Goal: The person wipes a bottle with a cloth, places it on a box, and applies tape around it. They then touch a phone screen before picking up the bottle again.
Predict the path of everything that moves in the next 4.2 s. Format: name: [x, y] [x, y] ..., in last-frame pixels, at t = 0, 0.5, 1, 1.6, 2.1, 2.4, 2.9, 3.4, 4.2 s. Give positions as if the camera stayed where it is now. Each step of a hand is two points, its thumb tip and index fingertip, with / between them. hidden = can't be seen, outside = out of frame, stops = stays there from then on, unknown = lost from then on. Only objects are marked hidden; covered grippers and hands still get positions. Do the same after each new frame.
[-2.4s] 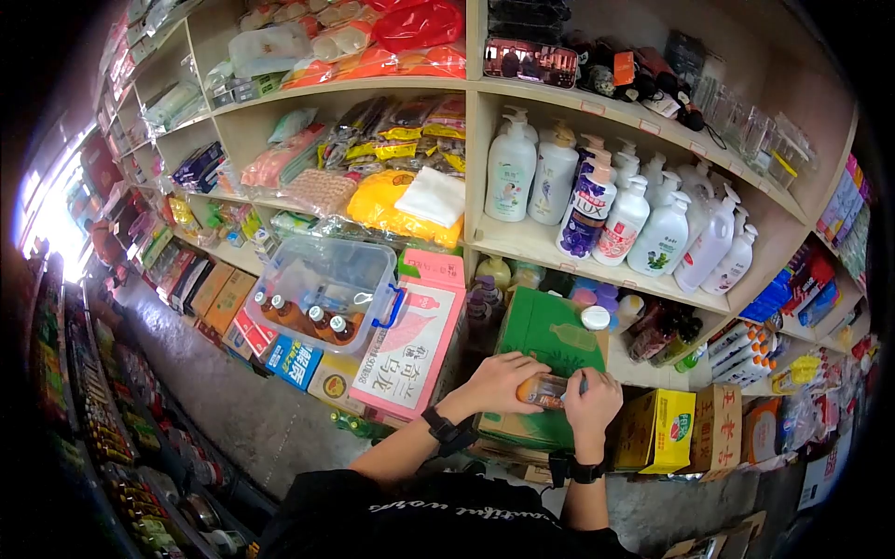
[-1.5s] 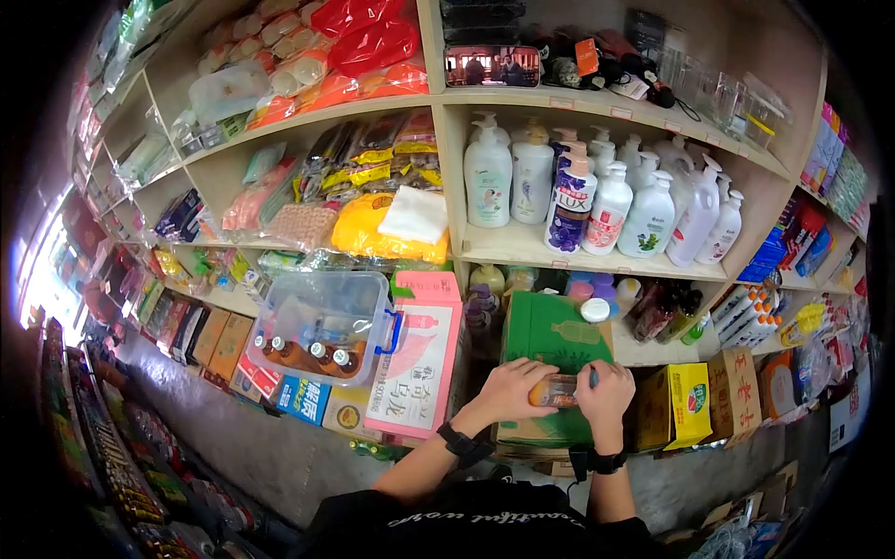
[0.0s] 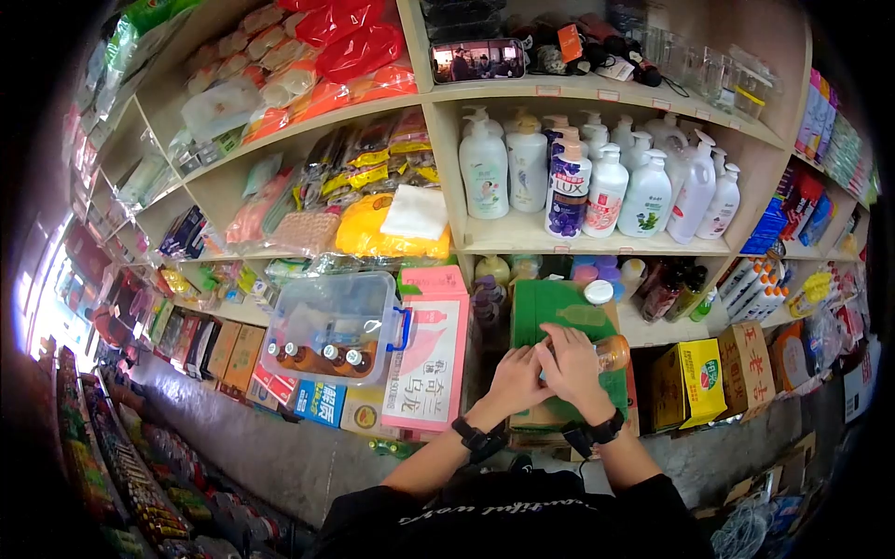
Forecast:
light blue cloth: [547, 366] [572, 363] stops
left hand: [563, 383]/[549, 340] [570, 385]/[562, 341] stops
right hand: [541, 343]/[548, 328] [594, 240]/[588, 217] [520, 97]/[517, 61] [497, 97]/[492, 52] [497, 98]/[492, 53] [496, 97]/[499, 47] stops

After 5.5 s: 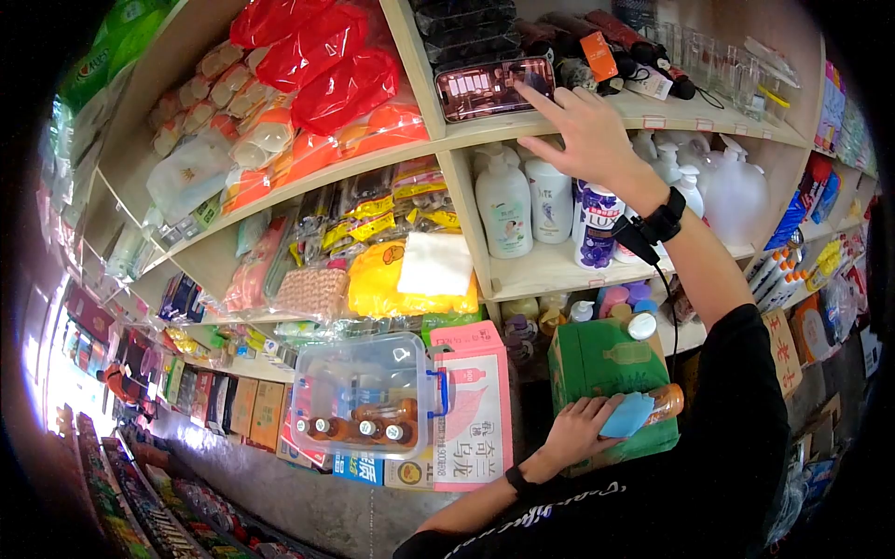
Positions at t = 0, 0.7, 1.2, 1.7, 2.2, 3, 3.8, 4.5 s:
light blue cloth: [628, 415] [627, 415] [627, 415] [628, 415] [627, 415] [628, 415] [626, 415] [608, 421]
right hand: [528, 136]/[523, 73] [526, 134]/[538, 63] [527, 134]/[538, 63] [527, 135]/[539, 66] [527, 136]/[538, 66] [526, 135]/[539, 68] [619, 201]/[598, 135] [604, 412]/[607, 386]

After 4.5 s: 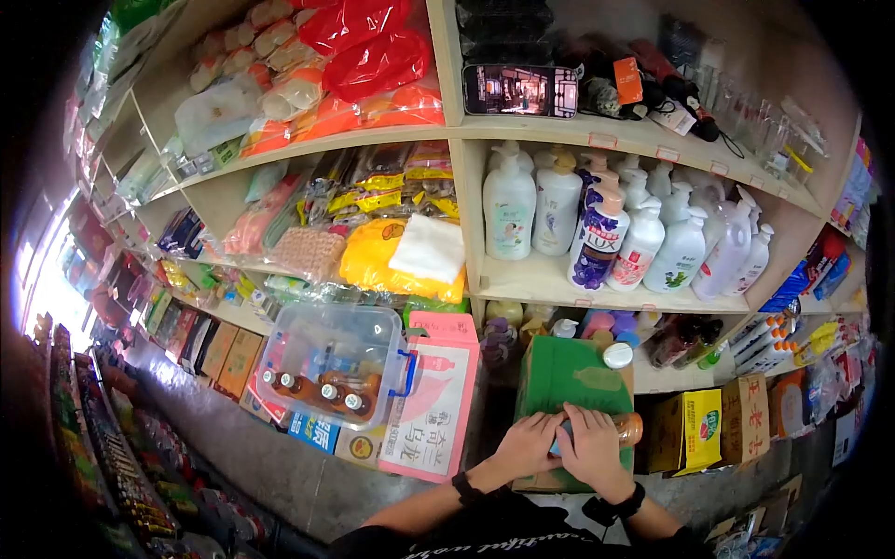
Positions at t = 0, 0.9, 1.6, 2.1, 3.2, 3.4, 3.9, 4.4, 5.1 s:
amber tea bottle with white cap: [618, 430] [568, 440] [575, 440] [580, 435] [577, 440] stops
light blue cloth: [562, 439] [575, 430] [604, 428] [625, 409] [614, 423] stops
left hand: [565, 452]/[566, 410] [566, 453]/[566, 418] [573, 458]/[567, 416] [574, 455]/[568, 415] [574, 457]/[570, 418] [573, 457]/[571, 419] [572, 458]/[569, 419] outside unknown
right hand: [561, 430]/[569, 404] [576, 425]/[579, 416] [604, 420]/[601, 418] [622, 396]/[623, 401] [609, 415]/[611, 416] stops

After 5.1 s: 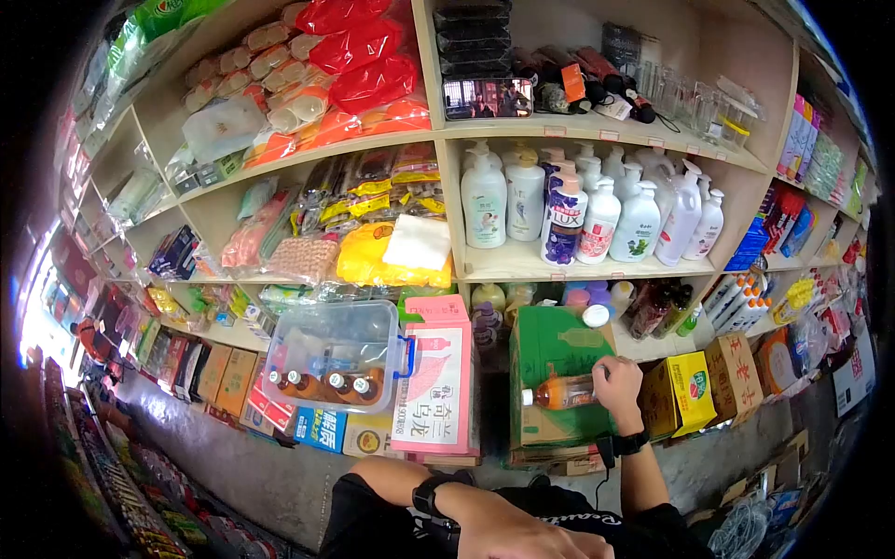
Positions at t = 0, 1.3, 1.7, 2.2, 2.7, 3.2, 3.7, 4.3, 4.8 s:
left hand: outside [568, 404]/[571, 369] stops

